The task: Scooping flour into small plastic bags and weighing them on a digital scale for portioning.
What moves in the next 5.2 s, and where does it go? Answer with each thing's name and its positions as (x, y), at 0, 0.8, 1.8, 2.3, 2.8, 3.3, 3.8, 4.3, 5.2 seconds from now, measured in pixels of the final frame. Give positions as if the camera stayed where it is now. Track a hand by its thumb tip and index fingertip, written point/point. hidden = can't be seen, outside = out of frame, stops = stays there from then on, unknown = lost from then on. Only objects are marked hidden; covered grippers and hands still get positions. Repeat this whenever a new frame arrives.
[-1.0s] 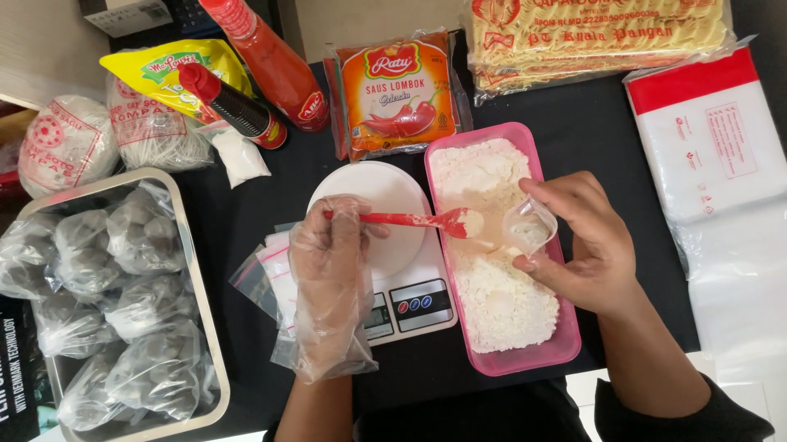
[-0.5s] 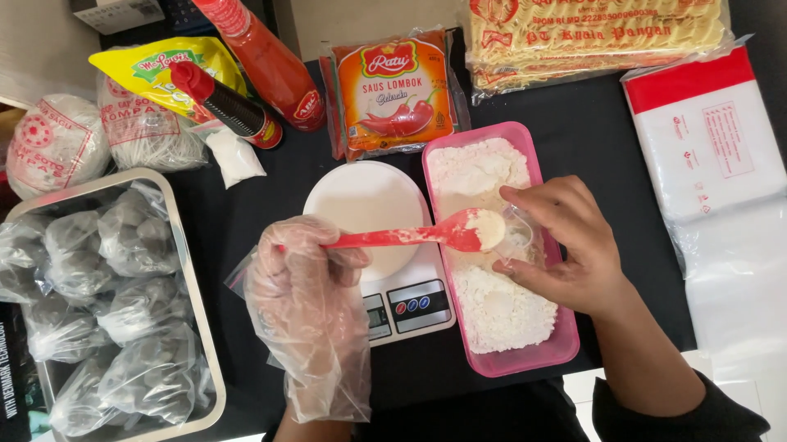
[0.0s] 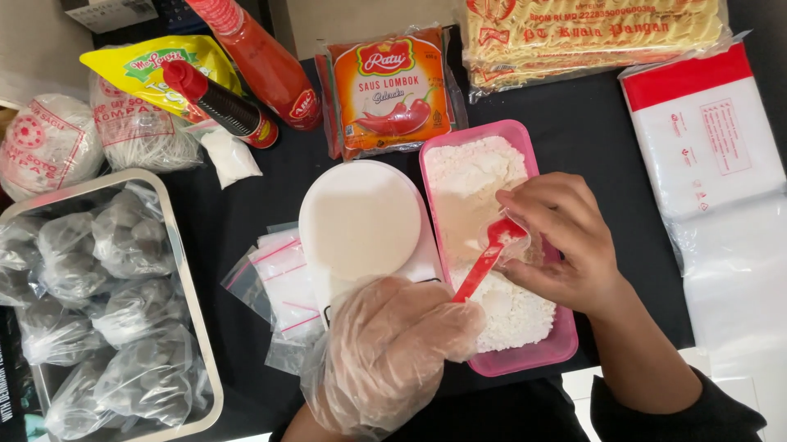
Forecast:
red plastic spoon: (483, 264) (477, 267) (418, 225) (425, 219) (413, 219) (412, 219) (378, 222) (472, 263) (479, 264)
small clear plastic bag: (520, 241) (511, 249) (545, 231) (540, 219) (525, 224) (518, 222) (505, 227) (509, 239) (511, 244)
left hand: (460, 327)/(466, 302) (455, 323)/(468, 314) (361, 238)/(382, 242) (378, 219)/(399, 221) (348, 205)/(368, 206) (345, 202)/(367, 206) (275, 222)/(301, 231) (438, 326)/(421, 295) (471, 321)/(472, 306)
right hand: (491, 264)/(502, 199) (485, 274)/(497, 213) (524, 258)/(548, 186) (532, 257)/(548, 173) (517, 263)/(528, 187) (511, 255)/(525, 184) (495, 257)/(509, 190) (492, 256)/(505, 211) (488, 267)/(502, 218)

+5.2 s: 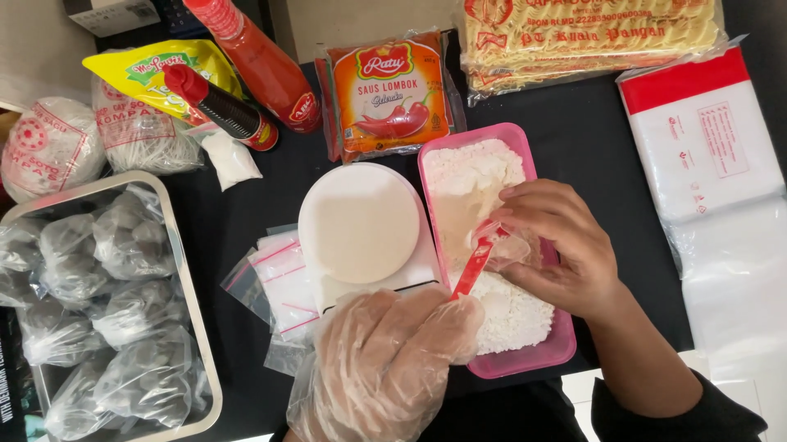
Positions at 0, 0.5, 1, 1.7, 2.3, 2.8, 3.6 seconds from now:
red plastic spoon: (475, 264) (481, 272) (415, 260) (440, 228) (411, 220) (408, 219) (424, 218)
small clear plastic bag: (508, 244) (508, 250) (538, 215) (541, 236) (531, 229) stops
left hand: (467, 321)/(467, 306) (486, 349)/(480, 312) (306, 317)/(325, 292) (407, 214)/(420, 215) (354, 201)/(371, 204) (348, 200)/(366, 203) (379, 210)/(395, 210)
right hand: (485, 267)/(499, 219) (487, 270)/(496, 223) (516, 242)/(546, 181) (533, 270)/(540, 201) (528, 271)/(535, 183) (517, 267)/(524, 193) (519, 263)/(526, 191)

